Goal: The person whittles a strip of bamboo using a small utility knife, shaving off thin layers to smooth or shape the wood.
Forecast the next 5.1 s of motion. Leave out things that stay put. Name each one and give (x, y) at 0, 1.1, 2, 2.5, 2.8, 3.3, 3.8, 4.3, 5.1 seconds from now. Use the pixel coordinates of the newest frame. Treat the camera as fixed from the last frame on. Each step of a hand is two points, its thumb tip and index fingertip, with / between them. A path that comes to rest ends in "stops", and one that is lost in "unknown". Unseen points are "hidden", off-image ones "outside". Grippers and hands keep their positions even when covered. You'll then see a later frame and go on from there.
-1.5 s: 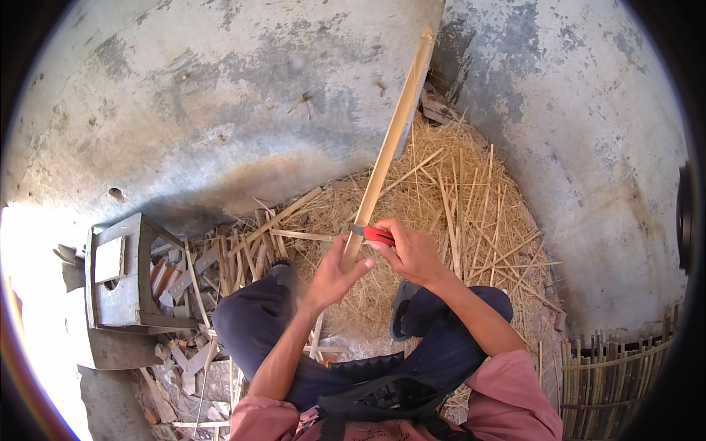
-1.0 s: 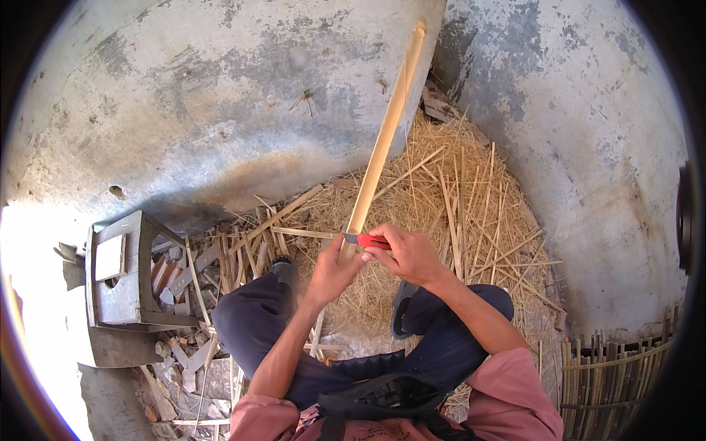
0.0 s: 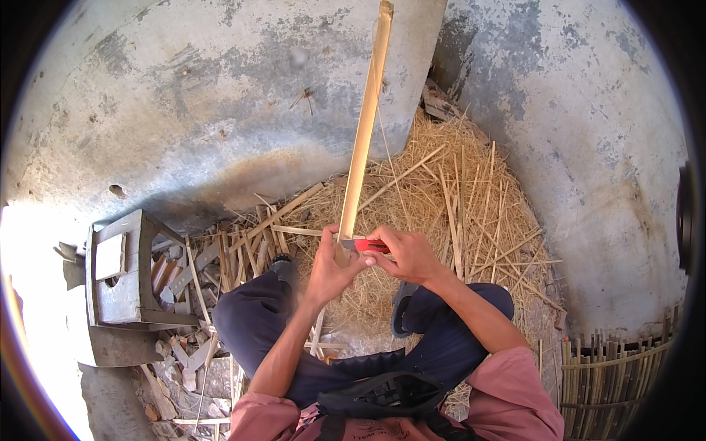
long bamboo strip: (365, 127) (368, 131) (378, 141) (392, 156) (397, 172) (416, 210) (353, 152) (387, 138) (375, 149)
red utility knife: (370, 246) (371, 239) (389, 213) (414, 186) (427, 174) (480, 160) (442, 184) (399, 214) (407, 210)
left hand: (374, 258)/(346, 230) (373, 254)/(340, 231) (381, 260)/(349, 242) (386, 271)/(355, 253) (383, 280)/(354, 260) (370, 301)/(351, 282) (338, 252)/(339, 256) (361, 244)/(365, 248) (379, 258)/(357, 246)
right hand: (368, 257)/(372, 240) (367, 248)/(376, 235) (384, 218)/(394, 209) (409, 189)/(419, 183) (423, 176)/(429, 170) (475, 159)/(480, 158) (429, 183)/(431, 182) (376, 224)/(375, 217) (389, 213)/(387, 205)

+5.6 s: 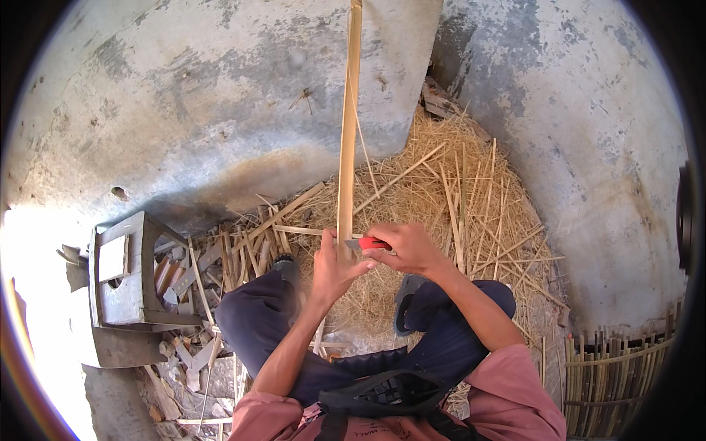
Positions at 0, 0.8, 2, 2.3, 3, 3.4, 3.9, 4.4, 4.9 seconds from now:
long bamboo strip: (349, 130) (344, 127) (352, 132) (367, 143) (408, 194) (429, 221) (369, 163) (324, 143) (318, 133)
red utility knife: (373, 244) (368, 248) (370, 235) (383, 215) (445, 165) (492, 158) (441, 181) (442, 193) (445, 210)
left hand: (376, 261)/(343, 237) (377, 260)/(344, 236) (375, 256)/(347, 235) (382, 267)/(354, 245) (383, 313)/(361, 283) (375, 335)/(359, 305) (359, 284)/(344, 262) (331, 249)/(341, 257) (329, 240)/(339, 248)
right hand: (365, 255)/(371, 240) (362, 263)/(367, 243) (363, 244)/(374, 234) (375, 221)/(382, 213) (436, 165)/(440, 164) (487, 152)/(492, 153) (418, 182)/(427, 169) (429, 213)/(444, 180) (441, 219)/(453, 206)

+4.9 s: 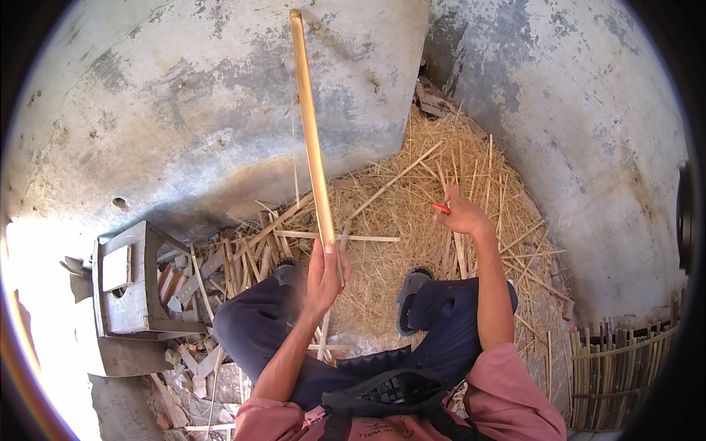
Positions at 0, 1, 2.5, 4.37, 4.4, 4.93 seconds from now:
long bamboo strip: (312, 138) (339, 135) (330, 244) (338, 217) (339, 217) (385, 162)
red utility knife: (442, 208) (382, 217) (399, 210) (361, 233) (359, 235) (369, 222)
left hand: (328, 242)/(338, 250) (354, 251)/(355, 242) (331, 252)/(325, 236) (310, 236)/(310, 228) (312, 237)/(311, 229) (333, 231)/(330, 219)
right hand: (439, 217)/(450, 204) (357, 234)/(356, 221) (409, 214)/(398, 207) (353, 242)/(364, 231) (351, 244)/(362, 233) (362, 231)/(367, 214)

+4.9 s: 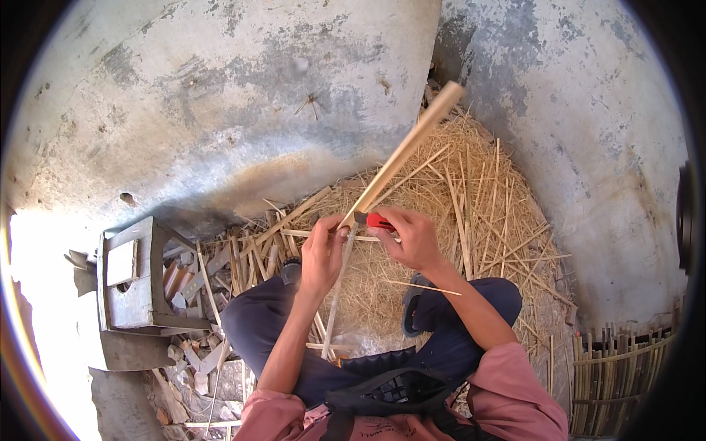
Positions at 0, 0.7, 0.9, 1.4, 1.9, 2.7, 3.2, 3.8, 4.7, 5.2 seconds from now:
long bamboo strip: (395, 163) (363, 168) (360, 173) (359, 175) (359, 179) (378, 209) (370, 188) stops
red utility knife: (378, 222) (365, 237) (365, 237) (363, 237) (368, 230) (489, 148) (418, 202) (372, 238) (365, 241) (378, 223)
left hand: (343, 230)/(340, 219) (355, 242)/(343, 226) (364, 250)/(343, 227) (364, 250)/(338, 228) (365, 248)/(352, 244) (370, 271)/(358, 270) (349, 241)/(349, 253) (361, 246)/(352, 242) (367, 252)/(353, 242) (368, 252)/(352, 255)
right hand: (371, 231)/(377, 214) (363, 247)/(366, 232) (364, 247)/(366, 233) (364, 247)/(366, 231) (366, 239)/(371, 226) (478, 143)/(483, 143) (410, 209)/(420, 206) (363, 248)/(374, 237) (360, 249)/(373, 242) (368, 231)/(385, 227)

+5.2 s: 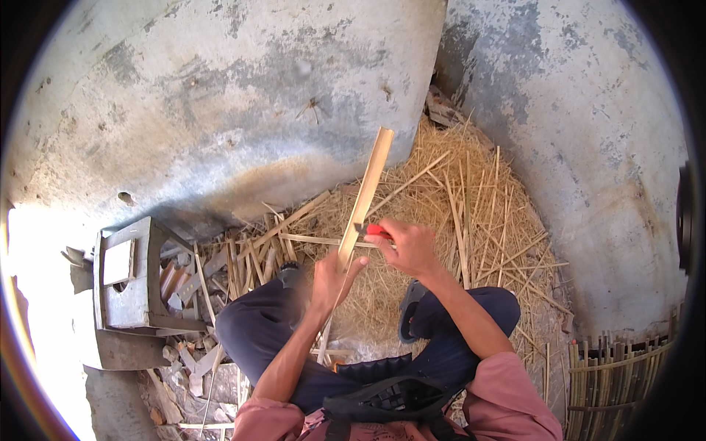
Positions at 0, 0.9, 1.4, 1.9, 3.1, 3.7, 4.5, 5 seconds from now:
long bamboo strip: (365, 195) (373, 192) (379, 196) (394, 210) (383, 201) (390, 211) (356, 193) (357, 191)
red utility knife: (377, 230) (392, 215) (408, 199) (447, 166) (431, 199) (424, 203) (365, 242) (363, 247)
left hand: (366, 259)/(351, 261) (362, 251)/(351, 264) (363, 252)/(354, 268) (377, 263)/(366, 274) (357, 252)/(355, 258) (358, 254)/(353, 257) (356, 254)/(343, 245) (364, 258)/(347, 250)
right hand: (367, 238)/(384, 234) (381, 224)/(397, 218) (396, 207)/(410, 203) (442, 164)/(444, 163) (404, 201)/(401, 190) (395, 208)/(395, 202) (363, 251)/(368, 241) (360, 257)/(364, 246)

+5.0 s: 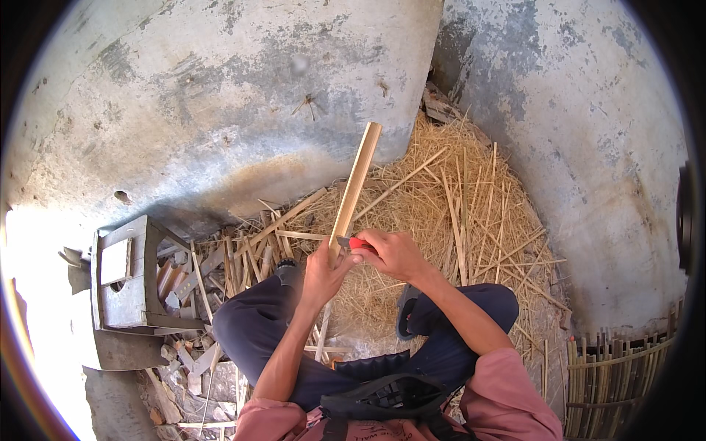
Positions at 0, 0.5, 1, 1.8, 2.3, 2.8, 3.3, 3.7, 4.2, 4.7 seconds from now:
long bamboo strip: (354, 187) (352, 186) (349, 191) (349, 192) (349, 191) (346, 191) (361, 202) (367, 205) (383, 222) (370, 208)
red utility knife: (360, 244) (358, 248) (357, 246) (356, 248) (357, 244) (362, 235) (386, 209) (403, 192) (451, 161) (451, 174)
left hand: (361, 255)/(344, 246) (362, 258)/(344, 250) (356, 256)/(343, 256) (357, 258)/(343, 254) (357, 254)/(338, 260) (358, 251)/(339, 268) (365, 258)/(343, 274) (368, 264)/(345, 278) (375, 269)/(350, 284) (350, 250)/(338, 277)
right hand: (357, 253)/(361, 242) (355, 256)/(359, 246) (354, 253)/(358, 245) (351, 259)/(358, 248) (352, 254)/(359, 241) (358, 243)/(365, 232) (381, 217)/(388, 207) (399, 197)/(405, 191) (451, 160)/(452, 157) (439, 172)/(436, 171)

